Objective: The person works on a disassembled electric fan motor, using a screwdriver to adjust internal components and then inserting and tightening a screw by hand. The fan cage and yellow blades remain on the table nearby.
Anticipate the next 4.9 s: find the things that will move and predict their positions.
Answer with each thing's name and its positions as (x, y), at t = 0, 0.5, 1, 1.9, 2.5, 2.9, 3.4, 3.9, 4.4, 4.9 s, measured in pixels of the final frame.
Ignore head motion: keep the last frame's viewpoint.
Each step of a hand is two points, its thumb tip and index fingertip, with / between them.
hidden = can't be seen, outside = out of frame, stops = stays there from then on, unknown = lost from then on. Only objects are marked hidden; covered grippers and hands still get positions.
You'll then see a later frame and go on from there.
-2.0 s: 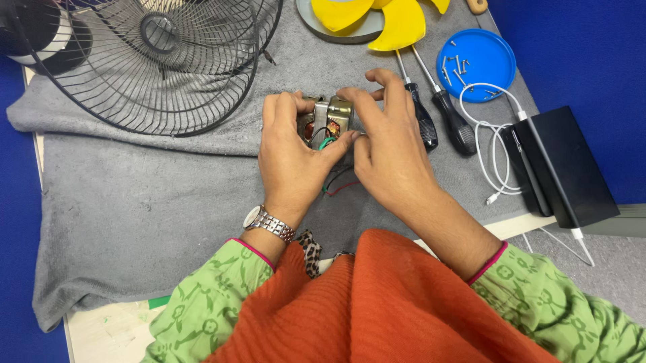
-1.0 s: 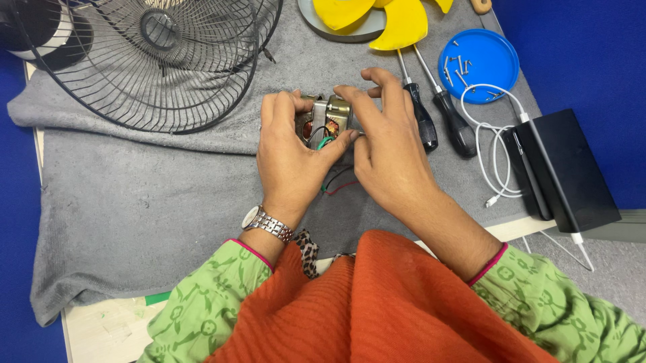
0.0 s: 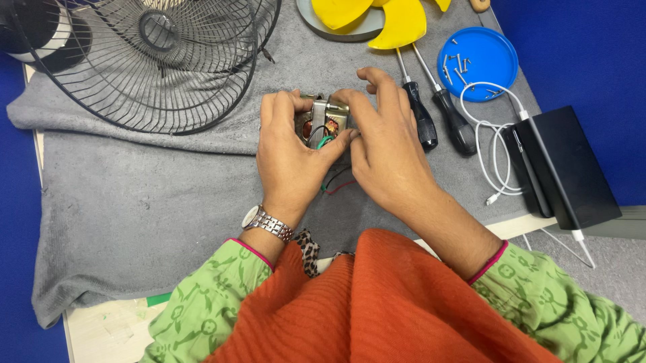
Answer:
right hand: (360, 138)/(337, 101) (359, 136)/(335, 100) (360, 137)/(340, 102) (358, 138)/(339, 105) (359, 138)/(339, 104) (361, 138)/(339, 103) (354, 132)/(341, 99) (359, 136)/(344, 102) (363, 135)/(345, 97) (362, 138)/(351, 99)

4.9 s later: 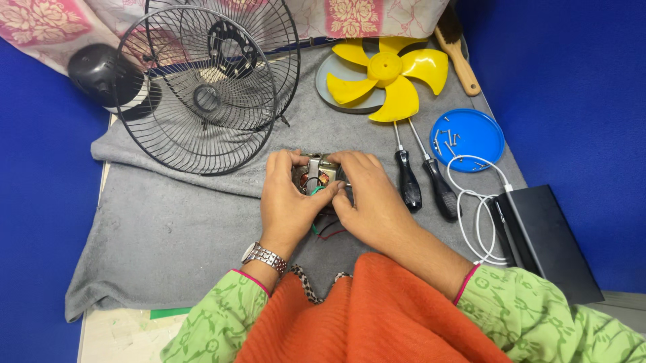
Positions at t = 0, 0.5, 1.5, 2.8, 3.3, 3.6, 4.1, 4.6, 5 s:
metal fan motor with wires: (316, 175) (315, 175) (312, 177) (318, 175) (315, 174) (312, 174) (312, 176) (324, 174) (342, 126)
left hand: (338, 183)/(303, 163) (341, 183)/(303, 162) (335, 186)/(304, 163) (340, 191)/(306, 162) (334, 189)/(308, 163) (333, 190)/(307, 165) (332, 191)/(306, 166) (333, 198)/(311, 150) (357, 151)/(330, 101)
right hand: (339, 190)/(332, 159) (338, 193)/(329, 158) (338, 200)/(326, 163) (336, 204)/(342, 153) (344, 194)/(333, 164) (339, 199)/(326, 164) (337, 190)/(326, 164) (321, 195)/(341, 183) (345, 148)/(355, 112)

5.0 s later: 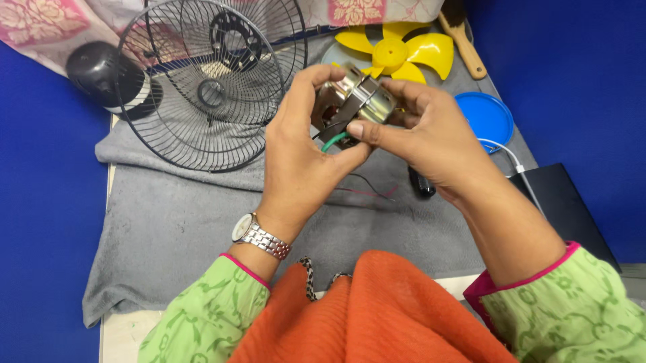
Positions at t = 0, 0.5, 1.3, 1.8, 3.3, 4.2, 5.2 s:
metal fan motor with wires: (352, 107) outside (342, 124) (327, 159) (329, 165) (330, 166) (334, 167)
left hand: (371, 135)/(337, 77) (406, 67)/outside (368, 147)/(340, 100) (347, 178)/(323, 140) (347, 187)/(328, 148) (348, 190)/(328, 148) (350, 194)/(331, 150)
right hand: (356, 132)/(366, 89) (429, 1)/outside (367, 112)/(371, 107) (345, 150)/(348, 149) (347, 161)/(350, 151) (352, 166)/(351, 154) (351, 165)/(354, 157)

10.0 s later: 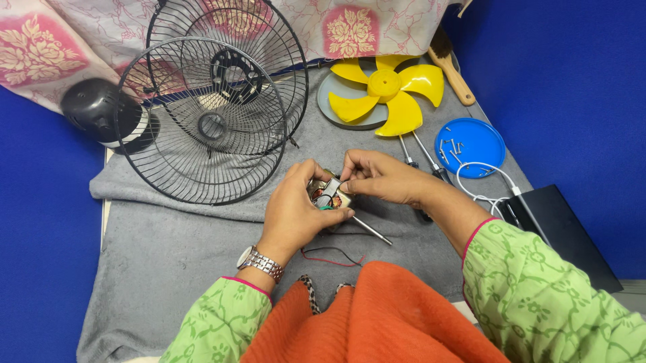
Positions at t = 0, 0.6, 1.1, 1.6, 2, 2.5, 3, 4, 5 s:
metal fan motor with wires: (330, 193) (329, 193) (327, 194) (327, 194) (326, 194) (326, 192) (336, 174) (356, 171) (349, 176)
left hand: (352, 214)/(323, 182) (350, 215)/(324, 182) (349, 215)/(325, 178) (348, 215)/(324, 180) (348, 214)/(325, 180) (339, 206)/(318, 182) (347, 194)/(323, 167) (361, 198)/(336, 168) (358, 202)/(324, 157)
right hand: (344, 189)/(344, 183) (342, 187)/(346, 184) (340, 192)/(344, 184) (339, 193)/(345, 184) (339, 188)/(342, 184) (348, 171)/(345, 172) (353, 189)/(350, 165) (459, 161)/(457, 158) (412, 158)/(411, 156)

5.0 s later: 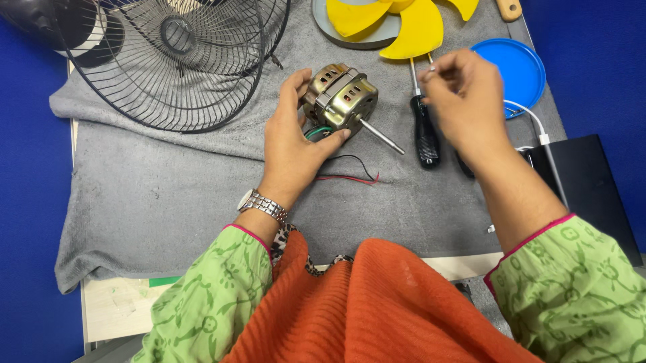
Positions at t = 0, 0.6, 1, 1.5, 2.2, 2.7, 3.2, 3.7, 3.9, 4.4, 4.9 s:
metal fan motor with wires: (340, 98) (341, 97) (350, 78) outside outside outside outside outside outside (380, 17) (366, 86)
silver screw: (432, 69) (378, 103) (417, 77) outside outside outside outside outside outside hidden hidden
left hand: (349, 133)/(309, 69) (368, 122)/(315, 62) (376, 101)/(329, 50) (423, 83)/outside outside outside outside outside outside (367, 24)/outside (372, 105)/(357, 37)
right hand: (427, 77)/(427, 75) (379, 96)/(378, 98) (421, 70)/(415, 70) outside outside outside outside outside outside (407, 34)/outside (371, 112)/(369, 42)

